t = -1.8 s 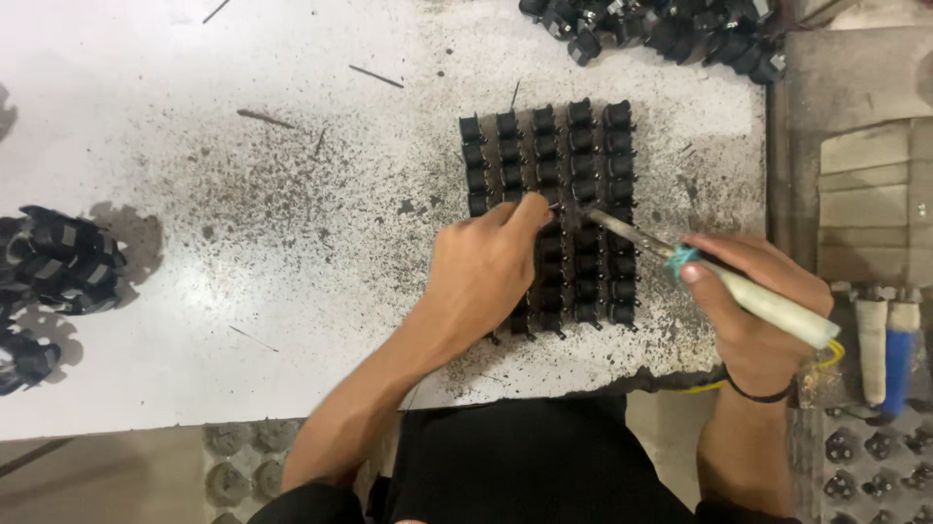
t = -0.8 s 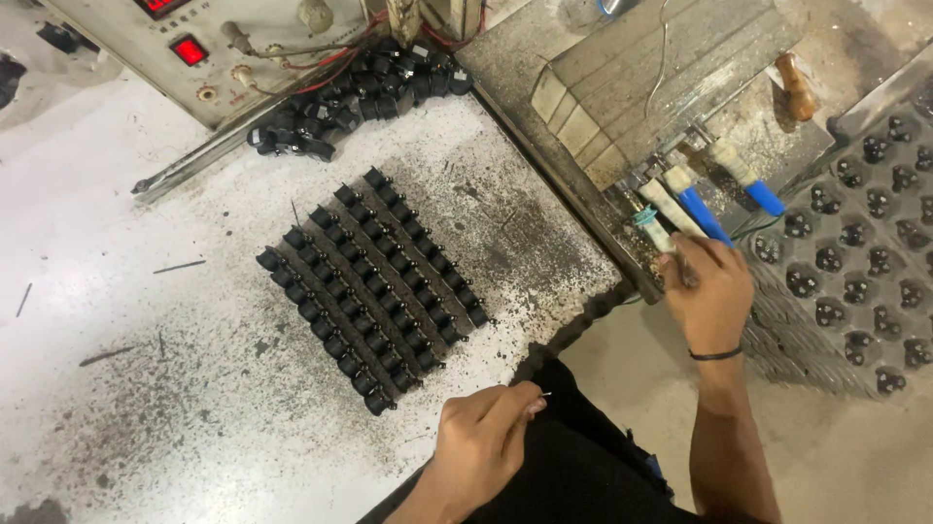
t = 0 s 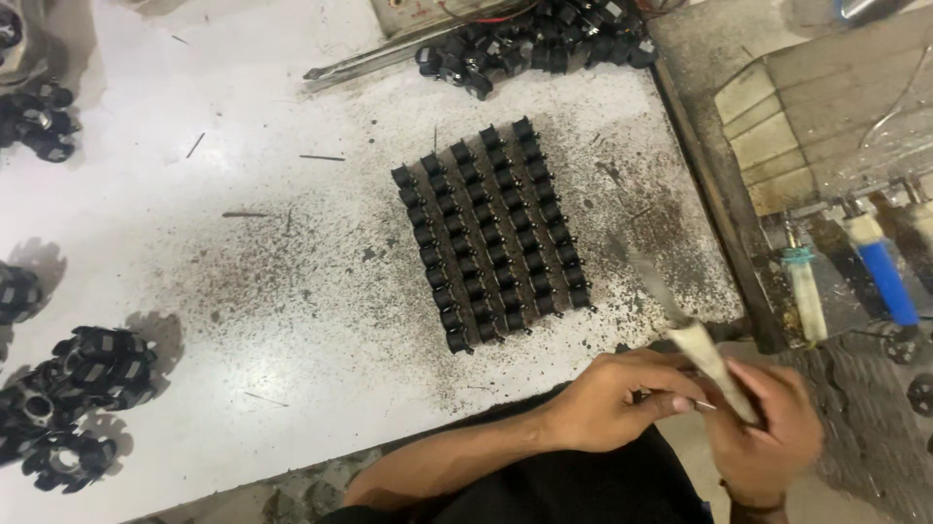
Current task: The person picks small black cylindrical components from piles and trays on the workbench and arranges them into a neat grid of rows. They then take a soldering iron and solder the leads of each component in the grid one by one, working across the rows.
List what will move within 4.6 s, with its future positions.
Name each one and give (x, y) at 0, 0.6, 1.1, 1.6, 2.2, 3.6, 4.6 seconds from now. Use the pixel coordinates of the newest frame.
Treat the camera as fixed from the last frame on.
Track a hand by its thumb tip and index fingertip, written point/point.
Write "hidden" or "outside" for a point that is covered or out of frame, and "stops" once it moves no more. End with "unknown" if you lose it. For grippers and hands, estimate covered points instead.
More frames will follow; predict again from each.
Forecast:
soldering iron with cream taped handle: (698, 348) (613, 233) (602, 229) (577, 219) (596, 198) (564, 170) (564, 181)
thin solder wire: (701, 403) (525, 236) (497, 207) (499, 208) (494, 186) (485, 168) hidden
left hand: (691, 407)/(701, 398) (494, 245)/(514, 229) (481, 233)/(484, 207) (487, 227)/(489, 201) (475, 211)/(481, 191) (471, 196)/(474, 179) (410, 190)/(412, 161)
right hand: (700, 385)/(731, 370) (639, 254)/(629, 227) (616, 234)/(617, 218) (589, 233)/(592, 205) (612, 202)/(612, 185) (572, 179)/(574, 160) (571, 182)/(571, 167)

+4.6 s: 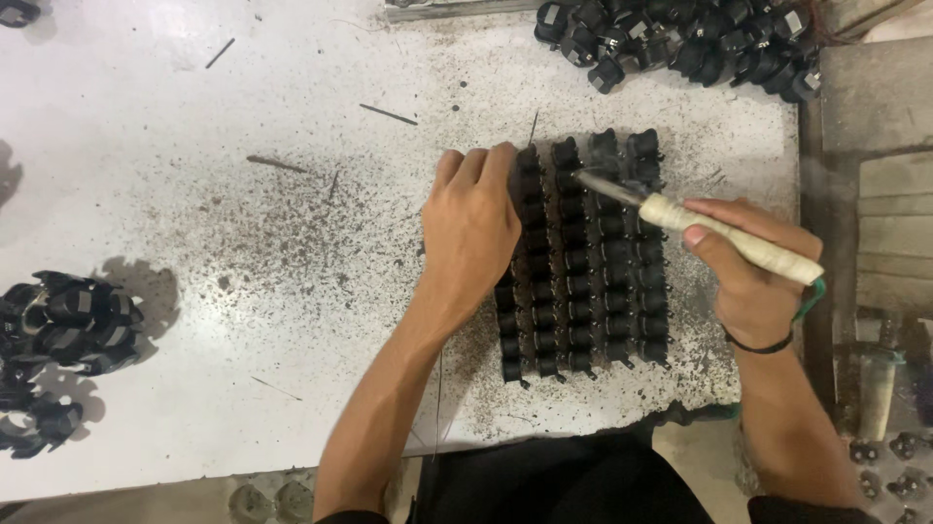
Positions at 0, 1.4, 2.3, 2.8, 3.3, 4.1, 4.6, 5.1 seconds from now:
soldering iron with cream taped handle: (695, 227) (670, 252) (676, 273) (672, 259) (663, 248) (669, 256) (675, 293) (662, 288)
thin solder wire: hidden (545, 195) (538, 211) (542, 195) (529, 181) (546, 186) (539, 219) (554, 220)
left hand: (493, 180)/(508, 148) (516, 217)/(530, 194) (503, 237)/(522, 207) (512, 215)/(525, 196) (515, 198)/(516, 182) (533, 191)/(533, 179) (511, 236)/(527, 210) (534, 251)/(544, 224)
right hand: (690, 222)/(696, 204) (663, 253)/(672, 233) (670, 273)/(679, 252) (662, 259)/(676, 238) (652, 248)/(665, 223) (663, 261)/(675, 237) (666, 296)/(681, 269) (643, 284)/(658, 251)

